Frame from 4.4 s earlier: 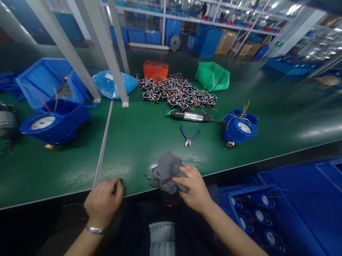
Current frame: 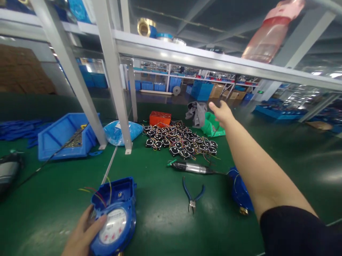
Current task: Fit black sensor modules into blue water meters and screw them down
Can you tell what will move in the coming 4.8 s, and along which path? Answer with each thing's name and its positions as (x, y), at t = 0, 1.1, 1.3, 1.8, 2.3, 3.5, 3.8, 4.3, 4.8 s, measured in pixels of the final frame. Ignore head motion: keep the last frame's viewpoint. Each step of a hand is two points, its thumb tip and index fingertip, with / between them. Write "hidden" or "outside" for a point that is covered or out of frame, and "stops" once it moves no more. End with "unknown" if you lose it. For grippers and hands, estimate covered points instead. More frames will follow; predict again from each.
blue-handled cutting pliers: (192, 198) (184, 196) (179, 200) (183, 175) (153, 182) (152, 182) (150, 182) (186, 198) (185, 200)

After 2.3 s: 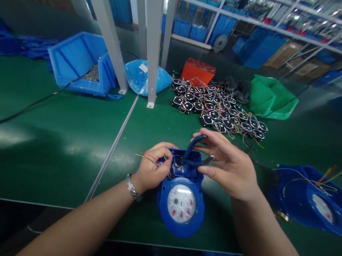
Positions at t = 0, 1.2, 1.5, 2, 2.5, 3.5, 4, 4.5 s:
blue water meter: (181, 192) (181, 193) (180, 190) (180, 183) (175, 177) (177, 181) (180, 185) (186, 182)
blue-handled cutting pliers: (192, 156) (190, 155) (191, 155) (215, 179) (208, 177) (211, 187) (223, 200) (223, 200)
left hand: (171, 158)/(172, 163) (170, 159)/(172, 162) (169, 159)/(172, 163) (168, 161)/(171, 163) (165, 161)/(170, 158) (172, 167)/(173, 161) (172, 163)/(173, 168) (172, 162)/(174, 169)
right hand: (198, 166)/(203, 131) (193, 164)/(200, 133) (199, 168)/(208, 131) (216, 179)/(214, 158) (206, 184)/(210, 166) (210, 187)/(212, 173) (217, 177)/(216, 160) (214, 119)/(219, 118)

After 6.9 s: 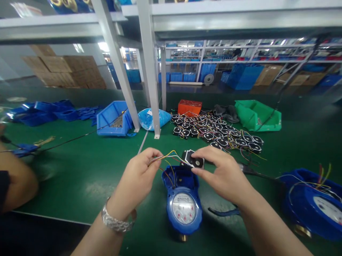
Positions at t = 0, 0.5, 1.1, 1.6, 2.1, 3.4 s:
black sensor module with wires: (193, 160) (190, 170) (190, 174) (187, 176) (184, 177) (186, 179)
silver and black electric screwdriver: (242, 169) (242, 169) (242, 169) (242, 169) (242, 169) (223, 161)
left hand: (162, 159)/(163, 164) (174, 175)/(167, 182) (170, 176)/(169, 186) (165, 179)/(164, 188) (166, 183)/(165, 190) (189, 187)/(187, 177)
right hand: (195, 167)/(191, 157) (193, 176)/(187, 167) (191, 182)/(184, 171) (190, 182)/(181, 173) (189, 181)/(181, 178) (219, 162)/(220, 159)

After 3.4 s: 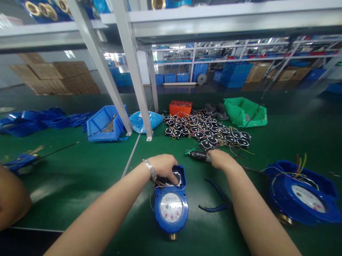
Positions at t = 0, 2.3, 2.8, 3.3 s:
blue water meter: (171, 200) (176, 203) stops
silver and black electric screwdriver: (211, 158) (171, 148) (172, 141) (172, 136)
right hand: (209, 159)/(210, 157) (161, 115)/(154, 114) unknown

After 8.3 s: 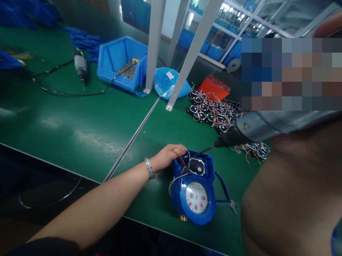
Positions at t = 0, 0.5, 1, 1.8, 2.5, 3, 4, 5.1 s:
blue water meter: (194, 188) (193, 189) (194, 190) (196, 190) (203, 193) (205, 196) (194, 182) (199, 166)
black sensor module with wires: (197, 166) (197, 166) (197, 166) (198, 168) (203, 178) (205, 179) (197, 162) hidden
silver and black electric screwdriver: (265, 125) (280, 114) (238, 139) (220, 150) stops
left hand: (186, 151)/(188, 155) (187, 150)/(187, 156) (188, 151)/(188, 155) (190, 152)/(191, 157) (194, 161)/(197, 162) (195, 163)/(197, 163) (184, 145)/(178, 154) (195, 157)/(191, 149)

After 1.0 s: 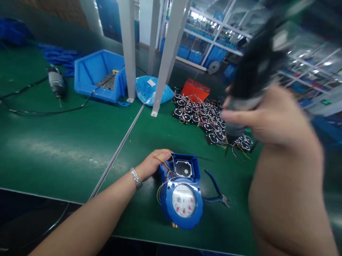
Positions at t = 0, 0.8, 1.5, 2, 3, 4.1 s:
blue water meter: (182, 192) (183, 191) (188, 194) (191, 197) (182, 184) (186, 167)
black sensor module with wires: (183, 169) (184, 169) (189, 179) (191, 179) (182, 164) hidden
silver and black electric screwdriver: (212, 137) (206, 148) stops
left hand: (172, 154)/(174, 158) (174, 155)/(177, 160) (176, 163)/(183, 163) (178, 165)/(183, 165) (168, 149)/(164, 158) (180, 159)/(177, 151)

